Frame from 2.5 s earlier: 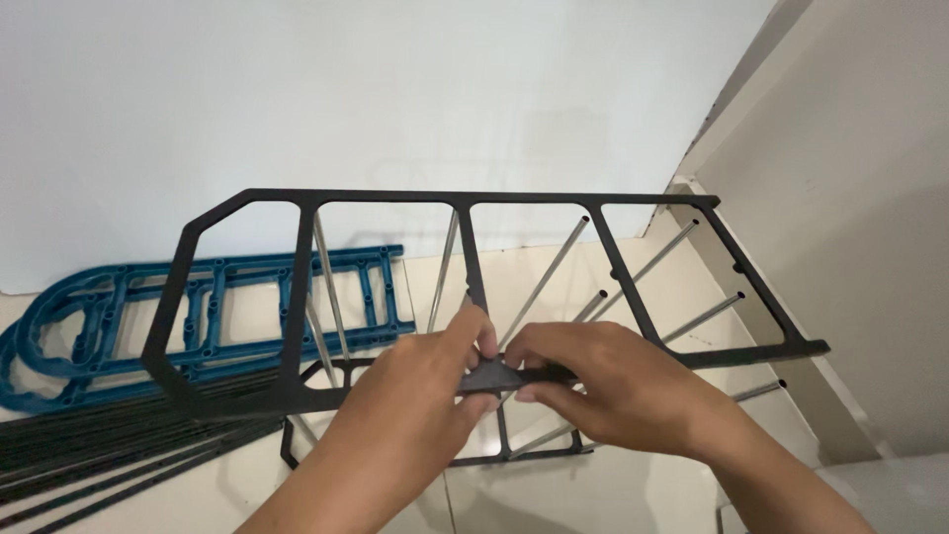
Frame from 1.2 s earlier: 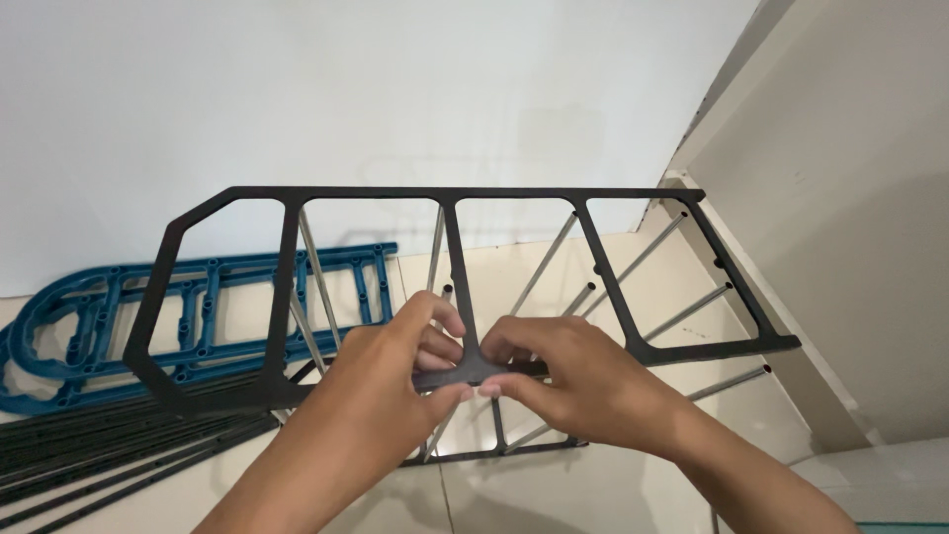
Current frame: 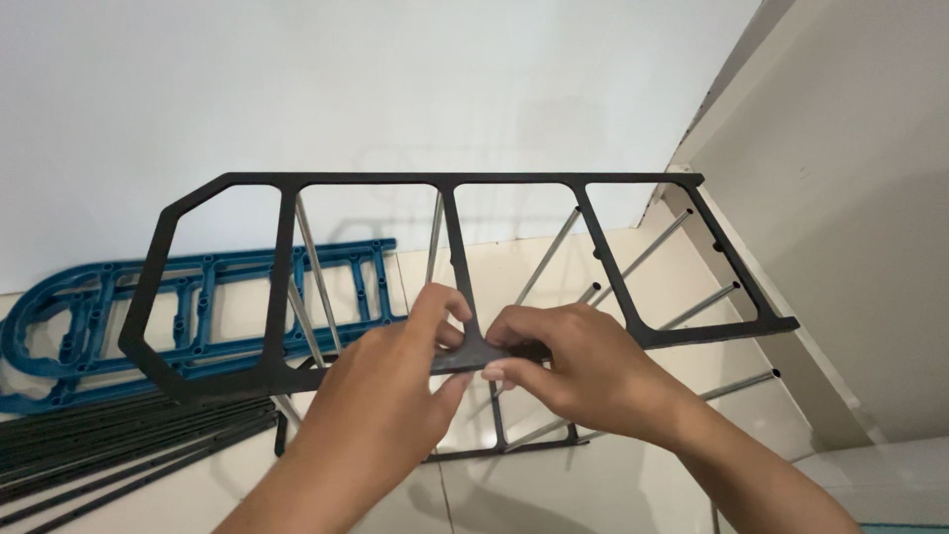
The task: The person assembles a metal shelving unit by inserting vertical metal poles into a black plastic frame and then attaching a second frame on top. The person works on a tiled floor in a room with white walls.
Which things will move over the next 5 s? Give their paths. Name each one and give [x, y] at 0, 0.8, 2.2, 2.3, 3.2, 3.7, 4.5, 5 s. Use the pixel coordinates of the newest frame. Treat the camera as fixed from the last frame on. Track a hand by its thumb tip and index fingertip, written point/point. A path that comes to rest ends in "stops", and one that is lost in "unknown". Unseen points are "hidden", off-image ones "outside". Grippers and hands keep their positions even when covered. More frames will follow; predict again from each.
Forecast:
black plastic ladder-shaped rack frame: [458, 267] [456, 272] [463, 271] [462, 273] [441, 280] stops
left hand: [472, 379]/[461, 321] [487, 359]/[464, 285] [478, 351]/[457, 300] [464, 358]/[443, 306] [619, 394]/[630, 311] [614, 383]/[615, 331] [610, 381]/[600, 327] [622, 372]/[603, 323]
right hand: [490, 372]/[494, 355] [515, 383]/[545, 359] [493, 367]/[526, 348] [507, 375]/[529, 353] [634, 390]/[633, 357] [628, 365]/[632, 374] [616, 350]/[627, 368] [614, 346]/[622, 360]

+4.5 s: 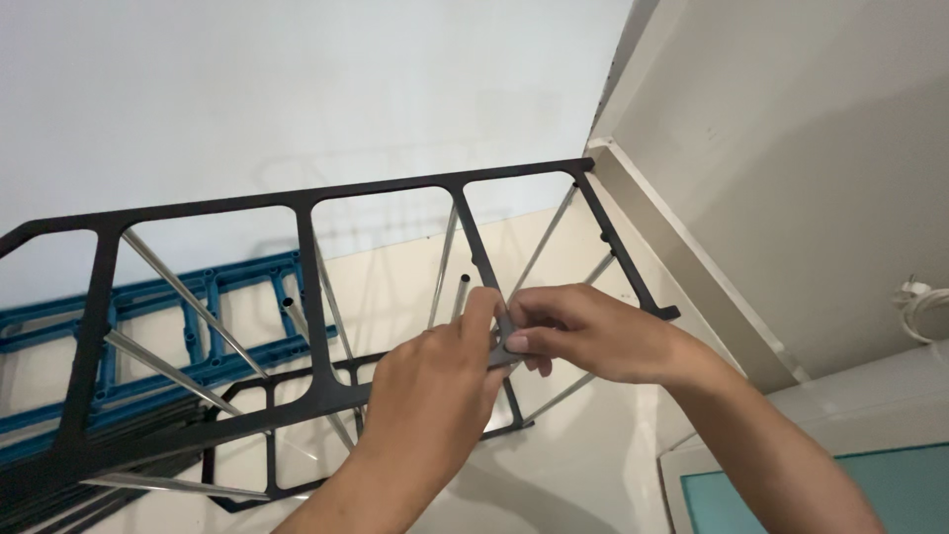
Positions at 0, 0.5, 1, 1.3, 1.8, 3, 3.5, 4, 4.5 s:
black plastic ladder-shaped rack frame: [313, 292] [309, 289] [309, 291] [320, 286] [332, 300] [315, 299] [317, 295] [315, 298] [330, 295]
left hand: [507, 371]/[487, 317] [517, 360]/[489, 313] [509, 375]/[492, 317] [516, 374]/[519, 324] [597, 390]/[626, 345] [640, 344]/[677, 316] [643, 346]/[685, 313] [662, 333]/[673, 318] [667, 331]/[647, 301]
right hand: [512, 338]/[526, 354] [509, 334]/[521, 347] [510, 339]/[526, 354] [536, 331]/[536, 339] [680, 364]/[676, 308] [636, 359]/[622, 338] [640, 359]/[628, 343] [662, 354]/[628, 327] [699, 315]/[671, 288]

